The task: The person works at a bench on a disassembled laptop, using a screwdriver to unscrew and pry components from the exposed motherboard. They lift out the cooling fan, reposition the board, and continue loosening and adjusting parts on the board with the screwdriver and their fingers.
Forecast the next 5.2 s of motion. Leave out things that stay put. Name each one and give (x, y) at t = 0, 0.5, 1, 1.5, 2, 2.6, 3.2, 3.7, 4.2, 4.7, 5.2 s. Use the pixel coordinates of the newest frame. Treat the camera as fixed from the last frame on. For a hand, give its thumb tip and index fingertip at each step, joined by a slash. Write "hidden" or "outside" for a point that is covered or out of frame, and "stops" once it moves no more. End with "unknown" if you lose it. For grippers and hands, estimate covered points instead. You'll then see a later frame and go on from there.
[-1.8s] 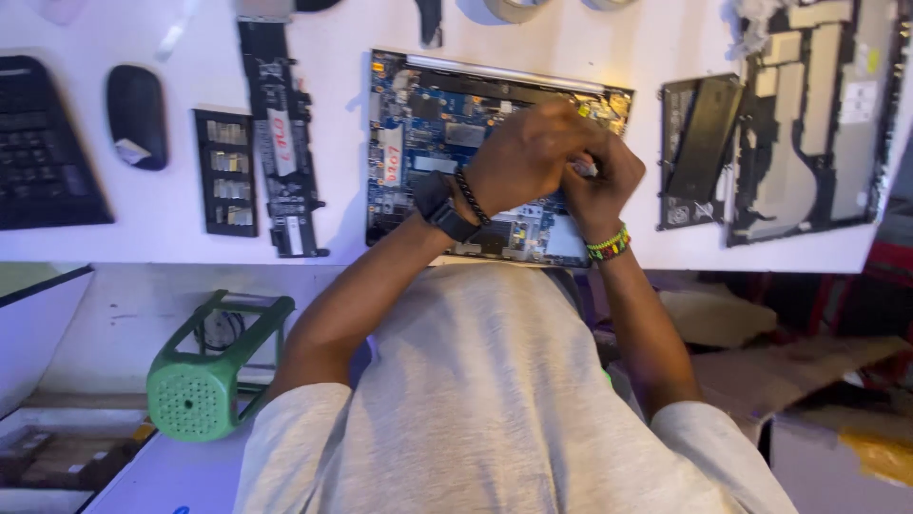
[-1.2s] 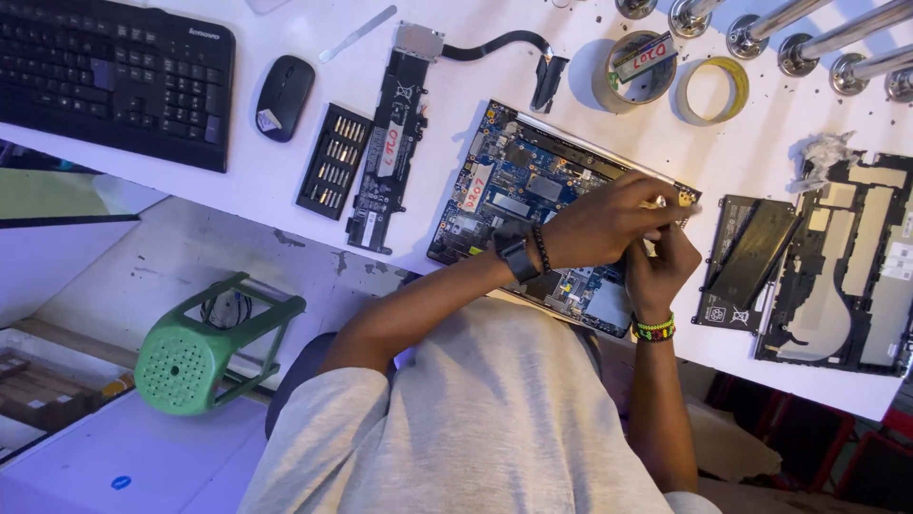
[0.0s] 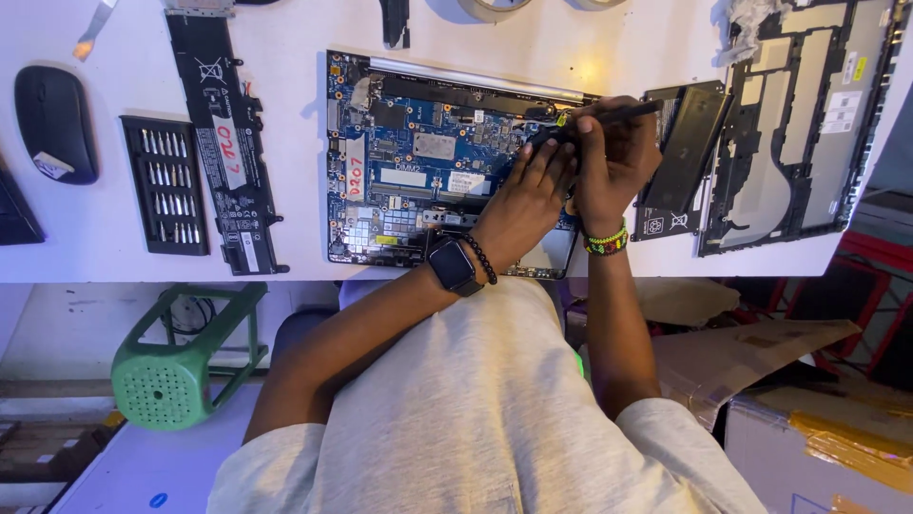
black precision screwdriver: (611, 116) (592, 119) (592, 124) (583, 128) (593, 127) (591, 128) (595, 123) (594, 128) (586, 125) (603, 126) (605, 128)
left hand: (557, 192)/(573, 161) (554, 192)/(564, 163) (551, 191)/(560, 166) (558, 191)/(573, 169) (590, 130)/(604, 127) (605, 154)/(624, 120) (611, 144)/(632, 110) (581, 115)/(619, 124) (565, 111)/(609, 114) (597, 118)/(625, 118) (573, 105)/(618, 74)
right hand: (585, 114)/(605, 103) (573, 112)/(589, 107) (573, 116)/(589, 114) (556, 121)/(570, 123) (592, 119)/(598, 134) (583, 165)/(583, 113) (587, 125)/(600, 146) (580, 129)/(577, 141) (568, 128)/(569, 105) (586, 113)/(596, 109) (570, 116)/(595, 125)

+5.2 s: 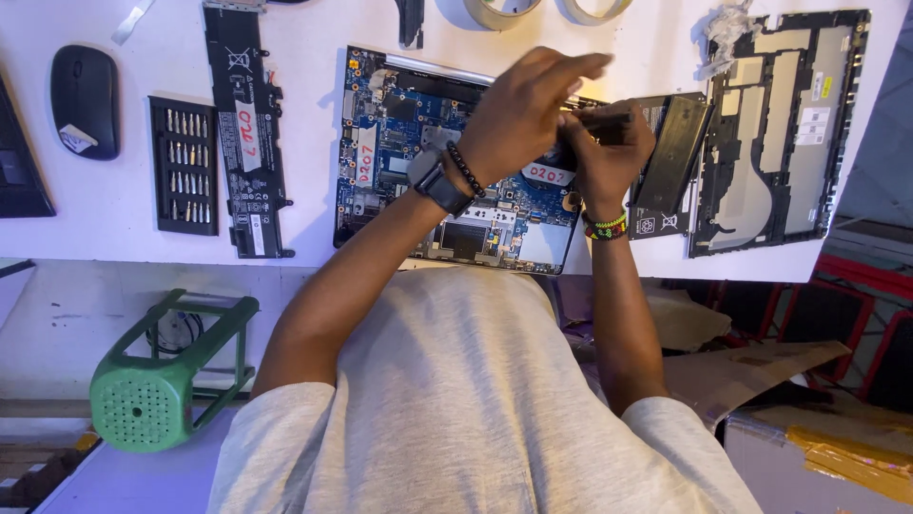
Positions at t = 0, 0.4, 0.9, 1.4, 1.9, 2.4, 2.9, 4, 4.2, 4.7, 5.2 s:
black precision screwdriver: (596, 119) (565, 133) (560, 121) (554, 116) (584, 93) (604, 103) (593, 99) (595, 120) stops
left hand: (566, 94)/(607, 60) (516, 122)/(522, 119) (524, 119)/(524, 107) (529, 103)/(521, 103) (522, 94)/(519, 99) (533, 99)/(523, 100) (534, 100)/(525, 99) (532, 107)/(529, 103) (533, 111)/(531, 102) (531, 102)/(526, 106) (534, 102)/(529, 103)
right hand: (564, 109)/(586, 116) (553, 129)/(552, 113) (543, 124)/(544, 104) (541, 118)/(549, 106) (585, 86)/(580, 94) (601, 99)/(608, 105) (584, 94)/(591, 101) (594, 118)/(589, 125) (592, 118)/(588, 125) (598, 119)/(595, 120) (586, 113)/(583, 115)

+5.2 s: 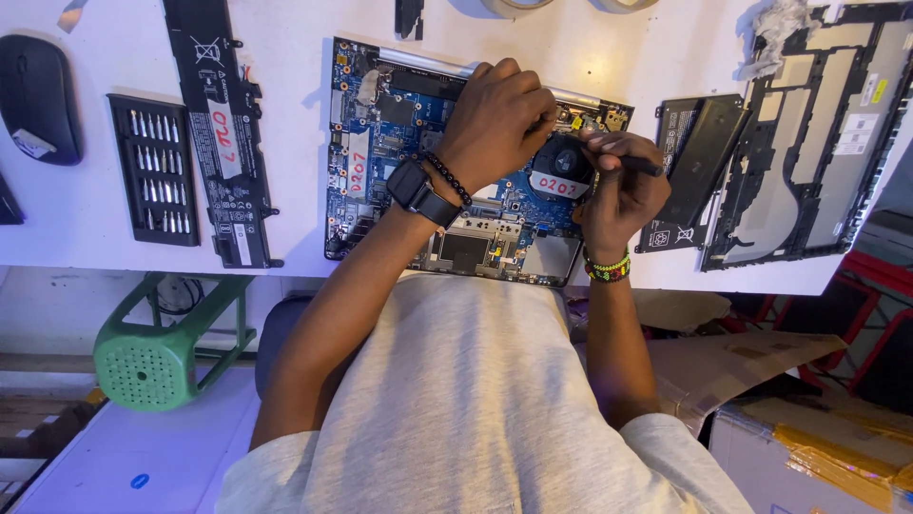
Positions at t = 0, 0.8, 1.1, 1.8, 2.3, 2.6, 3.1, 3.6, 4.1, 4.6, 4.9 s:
black precision screwdriver: (621, 158) (606, 164) (610, 169) (608, 148) (620, 144) (619, 143) (617, 135) (615, 139) (610, 144) (616, 134) (623, 130)
left hand: (553, 118)/(547, 119) (551, 142)/(551, 131) (550, 136)/(550, 136) (635, 180)/(624, 155) (608, 146)/(642, 151) (637, 145)/(638, 146) (631, 164)/(663, 155) (601, 134)/(636, 148) (605, 144)/(635, 145) (638, 156)/(647, 142) (598, 136)/(638, 141)
right hand: (613, 158)/(608, 152) (589, 159)/(589, 159) (591, 164)/(591, 161) (601, 137)/(617, 160) (594, 140)/(614, 130) (611, 132)/(614, 130) (611, 133)/(607, 149) (590, 139)/(622, 175) (588, 118)/(592, 123) (619, 127)/(615, 128) (587, 143)/(591, 156)

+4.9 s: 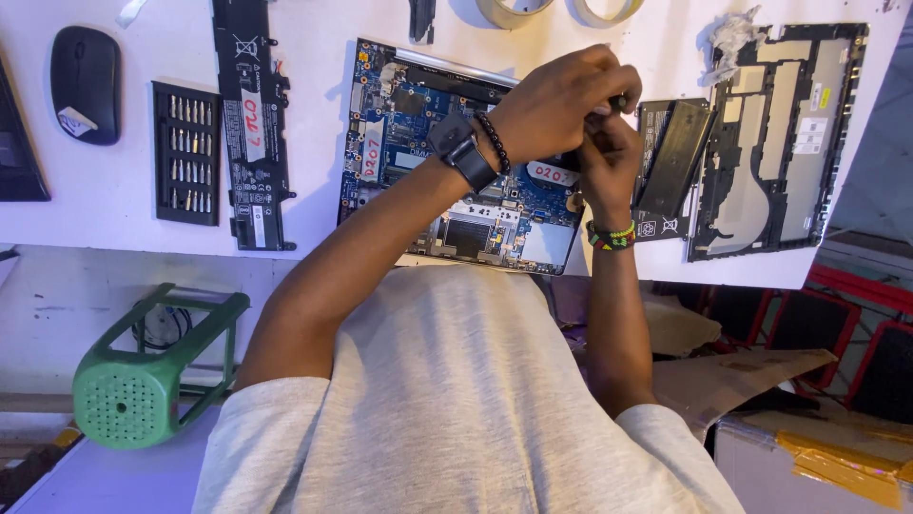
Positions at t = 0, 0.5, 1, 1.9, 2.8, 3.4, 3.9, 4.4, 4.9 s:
black precision screwdriver: (608, 109) (596, 118) (604, 119) (622, 141) (613, 116) (601, 116) (607, 114) stops
left hand: (587, 111)/(621, 108) (591, 105)/(651, 73) (612, 101)/(638, 83) (517, 124)/(541, 102) (528, 131)/(541, 114) (529, 127)/(541, 112) (525, 136)/(541, 119) (526, 136)/(539, 124) (535, 125)/(545, 105)
right hand: (577, 128)/(581, 138) (576, 104)/(583, 117) (582, 101)/(589, 126) (628, 147)/(617, 146) (610, 105)/(582, 113) (585, 102)/(567, 106) (590, 102)/(572, 111) (596, 104)/(574, 117) (597, 108)/(577, 116)

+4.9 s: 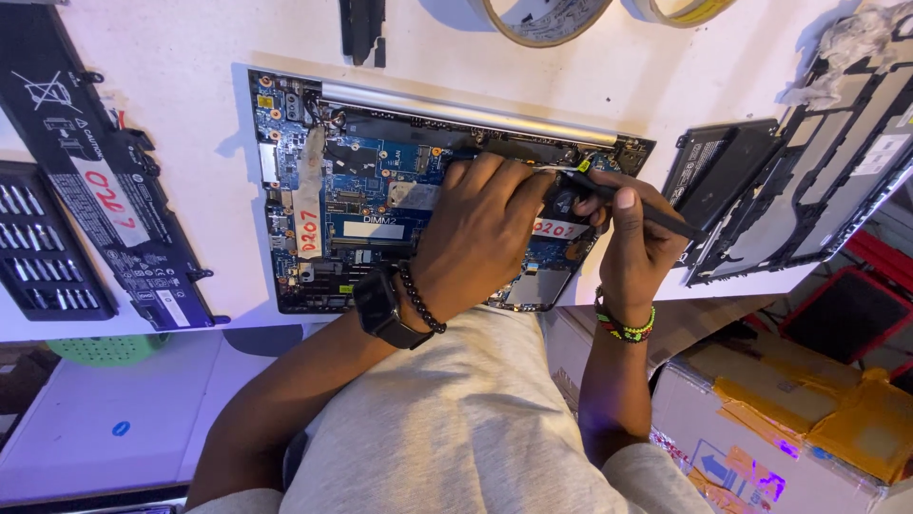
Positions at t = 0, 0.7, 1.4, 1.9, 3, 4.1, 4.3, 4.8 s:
black precision screwdriver: (636, 204) (656, 214) (659, 212) (667, 223) (682, 249) (681, 246) (672, 225) (668, 231)
left hand: (534, 208)/(552, 179) (546, 193)/(544, 189) (542, 181)/(543, 178) (522, 166)/(523, 157) (527, 200)/(541, 177) (547, 179)/(528, 181) (556, 181)/(535, 170) (551, 158)/(547, 147)
right hand: (625, 191)/(595, 175) (662, 199)/(629, 178) (665, 200)/(637, 178) (674, 210)/(644, 183) (688, 244)/(655, 211) (689, 241)/(654, 209) (685, 216)/(653, 184) (678, 222)/(646, 186)

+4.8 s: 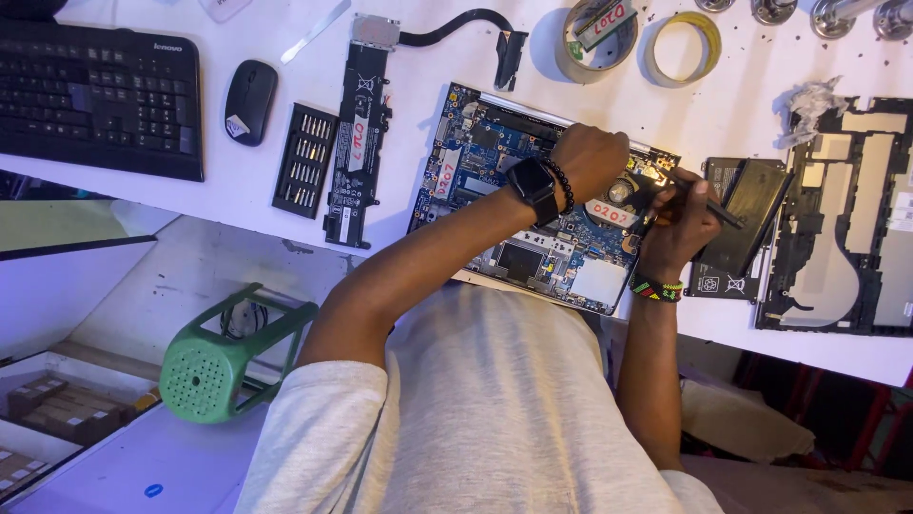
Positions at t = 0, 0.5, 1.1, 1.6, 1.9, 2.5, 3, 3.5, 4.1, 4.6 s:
black precision screwdriver: (703, 201) (699, 198) (696, 192) (705, 202) (708, 205) (700, 213) (694, 193) (670, 172) (650, 167) (648, 165)
left hand: (611, 163)/(608, 157) (611, 156)/(610, 154) (609, 160)/(604, 162) (612, 163)/(616, 164) (603, 173)/(615, 166) (609, 174)/(622, 157) (592, 194)/(595, 188) (595, 202)/(602, 184) (599, 194)/(596, 187) (601, 184)/(599, 180)
right hand: (706, 183)/(680, 171) (696, 186)/(679, 174) (682, 181)/(678, 174) (694, 186)/(689, 177) (696, 188)/(691, 176) (689, 197)/(679, 186) (686, 191)/(679, 188) (646, 167)/(653, 167) (629, 156)/(639, 161) (621, 154)/(632, 158)

